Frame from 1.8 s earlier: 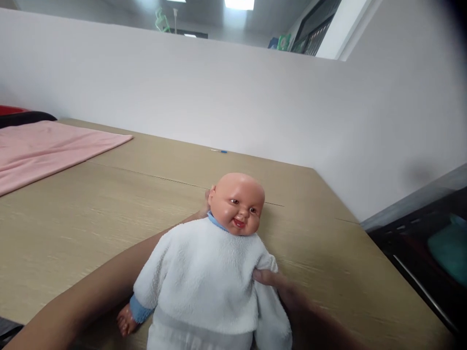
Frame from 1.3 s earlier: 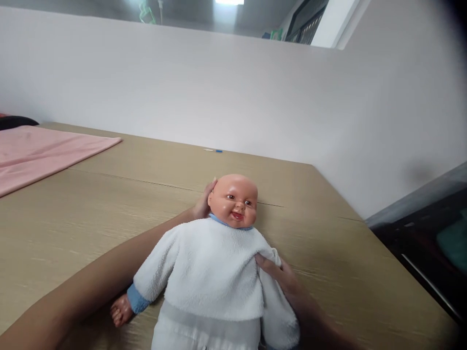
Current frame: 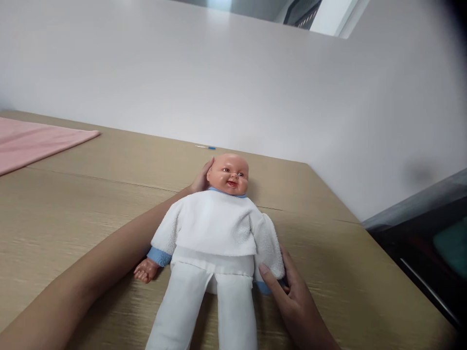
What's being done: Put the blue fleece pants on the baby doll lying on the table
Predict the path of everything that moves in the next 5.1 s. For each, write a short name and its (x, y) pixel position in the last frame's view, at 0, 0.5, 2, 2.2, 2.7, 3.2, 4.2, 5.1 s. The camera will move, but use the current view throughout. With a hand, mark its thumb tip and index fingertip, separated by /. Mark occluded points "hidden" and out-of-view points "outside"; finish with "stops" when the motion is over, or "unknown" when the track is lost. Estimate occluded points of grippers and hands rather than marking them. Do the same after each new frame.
baby doll in white outfit: (214, 251) (215, 240) (215, 235) stops

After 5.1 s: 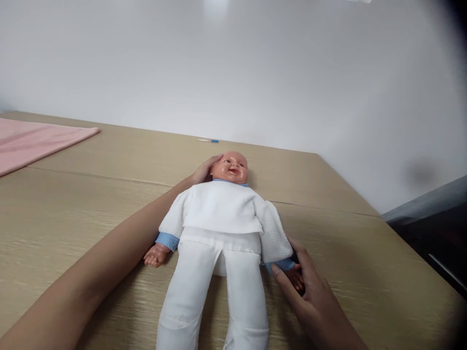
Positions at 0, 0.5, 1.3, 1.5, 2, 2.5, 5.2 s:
baby doll in white outfit: (221, 231) (221, 232) (221, 232) (221, 232) (221, 232) (221, 230) (215, 247)
left hand: (224, 154)/(237, 165) (223, 154)/(237, 166) (224, 154)/(237, 166) (224, 154)/(237, 166) (225, 153)/(238, 165) (219, 156)/(225, 167) outside
right hand: (275, 261)/(278, 238) (275, 261)/(278, 238) (274, 261)/(277, 238) (274, 261)/(277, 237) (273, 261)/(277, 237) (273, 260)/(277, 237) outside

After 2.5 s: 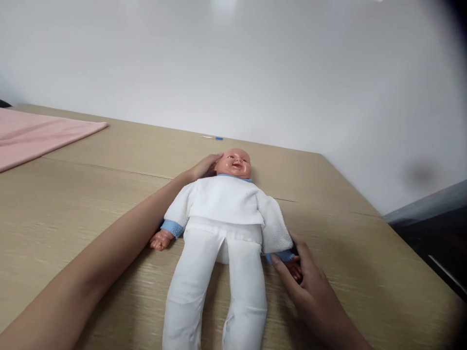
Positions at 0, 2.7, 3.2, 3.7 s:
baby doll in white outfit: (224, 223) (219, 235) stops
left hand: (224, 152)/(229, 163) outside outside unknown
right hand: (274, 251)/(278, 231) outside unknown

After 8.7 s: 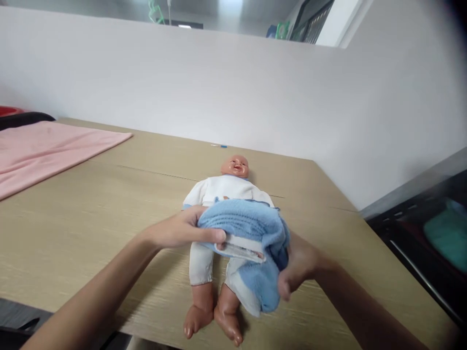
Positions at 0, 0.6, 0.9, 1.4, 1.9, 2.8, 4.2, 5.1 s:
blue fleece pants: (247, 238) (232, 266) (230, 257) (231, 234) (216, 272) (212, 273) (207, 285) (211, 264)
left hand: (225, 246)/(226, 243) (217, 257)/(215, 248) (218, 245)/(217, 240) (215, 232)/(214, 229) (202, 256)/(201, 250) (195, 268)/(193, 257) (189, 270)/(190, 266) (192, 261)/(192, 242)

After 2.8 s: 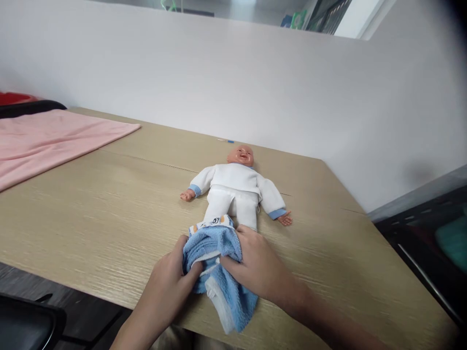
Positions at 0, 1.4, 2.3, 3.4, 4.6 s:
blue fleece pants: (217, 262) (213, 273) (218, 253) (232, 235) (236, 242)
left hand: (201, 256)/(199, 246) (196, 257)/(196, 255) (199, 249)/(199, 232) (204, 230)/(209, 218) (248, 226)/(251, 216)
right hand: (223, 252)/(224, 252) (220, 265)/(212, 241) (223, 258)/(224, 227) (243, 245)/(237, 215) (257, 245)/(250, 234)

